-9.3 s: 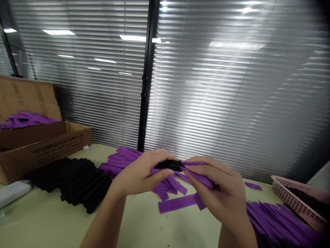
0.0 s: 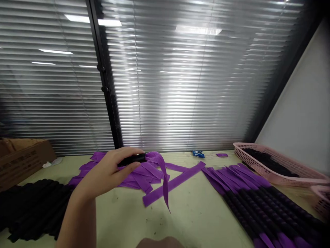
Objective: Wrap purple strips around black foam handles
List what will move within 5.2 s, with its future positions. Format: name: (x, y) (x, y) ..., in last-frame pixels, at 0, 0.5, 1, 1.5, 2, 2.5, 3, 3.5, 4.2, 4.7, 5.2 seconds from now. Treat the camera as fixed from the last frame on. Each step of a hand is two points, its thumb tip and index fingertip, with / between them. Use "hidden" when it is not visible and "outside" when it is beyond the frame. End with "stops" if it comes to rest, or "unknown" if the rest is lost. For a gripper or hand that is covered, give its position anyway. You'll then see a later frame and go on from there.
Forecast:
black foam handle: (131, 159) (130, 159) (128, 159) (129, 154) (131, 146) (130, 145) (128, 140) (133, 137) (129, 147) (141, 153) (154, 151)
purple fabric strip: (158, 161) (158, 160) (153, 157) (153, 154) (155, 148) (157, 147) (157, 141) (158, 140) (131, 148) (140, 155) (147, 159)
left hand: (140, 164)/(146, 153) (139, 163)/(145, 153) (138, 164)/(144, 154) (137, 157)/(138, 149) (136, 150)/(132, 146) (129, 148)/(130, 141) (116, 141)/(111, 126) (122, 135)/(121, 136) (142, 145)/(133, 142) (150, 153)/(148, 148) (158, 156)/(159, 145)

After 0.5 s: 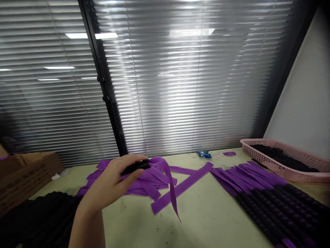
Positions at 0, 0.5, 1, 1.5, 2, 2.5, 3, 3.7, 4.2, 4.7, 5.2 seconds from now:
black foam handle: (135, 166) (132, 166) (133, 161) (135, 153) (134, 152) (131, 147) (136, 143) (133, 154) (145, 159) (158, 156) (166, 153)
purple fabric strip: (162, 165) (157, 163) (157, 160) (159, 153) (161, 151) (160, 146) (161, 144) (135, 155) (143, 161) (151, 165) (158, 160)
left hand: (143, 170)/(149, 159) (142, 171)/(148, 159) (141, 163)/(142, 155) (140, 156)/(136, 152) (133, 155)/(133, 148) (119, 149)/(113, 134) (125, 142)/(124, 143) (145, 150)/(136, 148) (154, 158)/(151, 153) (162, 160)/(163, 149) (163, 161)/(168, 156)

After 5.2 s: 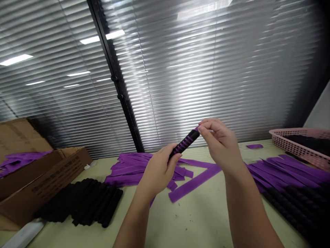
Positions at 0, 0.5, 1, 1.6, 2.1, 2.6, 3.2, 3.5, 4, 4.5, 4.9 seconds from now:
purple fabric strip: (174, 153) (173, 156) (174, 155) (173, 151) (174, 151) (176, 153) (176, 149) (175, 149) (179, 151) (181, 153) (181, 148)
left hand: (179, 154)/(183, 148) (180, 155)/(183, 158) (179, 158)/(182, 155) (176, 154)/(180, 149) (176, 156)/(178, 149) (177, 157)/(177, 155) (178, 157)/(178, 151) (177, 155)/(179, 150) (180, 157)/(181, 162) (181, 159)/(184, 161) (175, 153)/(180, 160)
right hand: (199, 127)/(197, 132) (205, 125)/(201, 131) (208, 122)/(205, 127) (196, 129)/(194, 135) (199, 125)/(197, 131) (212, 120)/(209, 126) (208, 119)/(206, 124) (200, 122)/(198, 127) (206, 120)/(203, 126) (214, 118)/(209, 125) (204, 122)/(201, 125)

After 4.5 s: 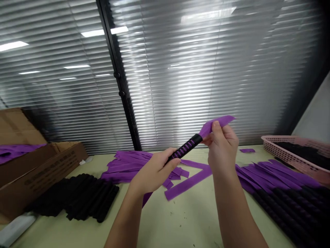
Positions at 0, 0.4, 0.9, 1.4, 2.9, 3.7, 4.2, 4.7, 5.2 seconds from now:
purple fabric strip: (181, 152) (182, 147) (184, 149) (188, 148) (185, 149) (178, 150) (182, 151) (183, 153) (184, 156)
left hand: (181, 157)/(183, 160) (175, 151)/(179, 158) (179, 154)/(178, 168) (183, 155)/(181, 170) (183, 158)/(184, 163) (180, 158)/(177, 162) (183, 160)/(178, 168) (184, 163)/(178, 172) (184, 168)/(181, 174)
right hand: (214, 121)/(208, 127) (205, 124)/(202, 126) (218, 123)/(206, 128) (206, 130)/(209, 130) (209, 121)/(207, 124) (199, 126)/(201, 122) (203, 123)/(204, 124) (209, 122)/(209, 124) (212, 121)/(211, 124)

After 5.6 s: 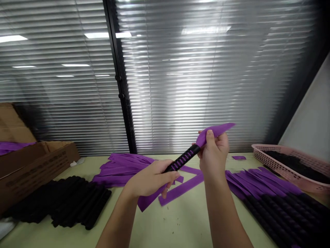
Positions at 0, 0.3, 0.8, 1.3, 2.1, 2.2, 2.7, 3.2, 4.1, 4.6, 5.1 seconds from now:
black foam handle: (182, 160) (180, 160) (167, 160) (145, 129) (124, 135) (123, 135) (122, 136) (120, 136) (128, 132) (158, 142) (176, 157)
purple fabric strip: (180, 161) (179, 161) (168, 159) (145, 129) (125, 135) (124, 136) (123, 137) (122, 137) (128, 132) (158, 142) (175, 153)
left hand: (181, 173)/(180, 178) (179, 173)/(178, 176) (165, 169)/(164, 170) (151, 140)/(152, 143) (132, 137)/(135, 136) (131, 138)/(135, 136) (130, 137)/(134, 136) (130, 137)/(132, 136) (145, 136)/(141, 137) (167, 153)/(167, 152) (173, 163)/(173, 148)
right hand: (209, 128)/(208, 132) (207, 128)/(209, 129) (214, 129)/(219, 124) (209, 128)/(204, 125) (190, 134)/(184, 134) (191, 135)/(184, 135) (179, 148)/(177, 154) (179, 151)/(178, 154) (177, 156)/(177, 154) (176, 150)/(175, 147) (172, 144)/(167, 141)

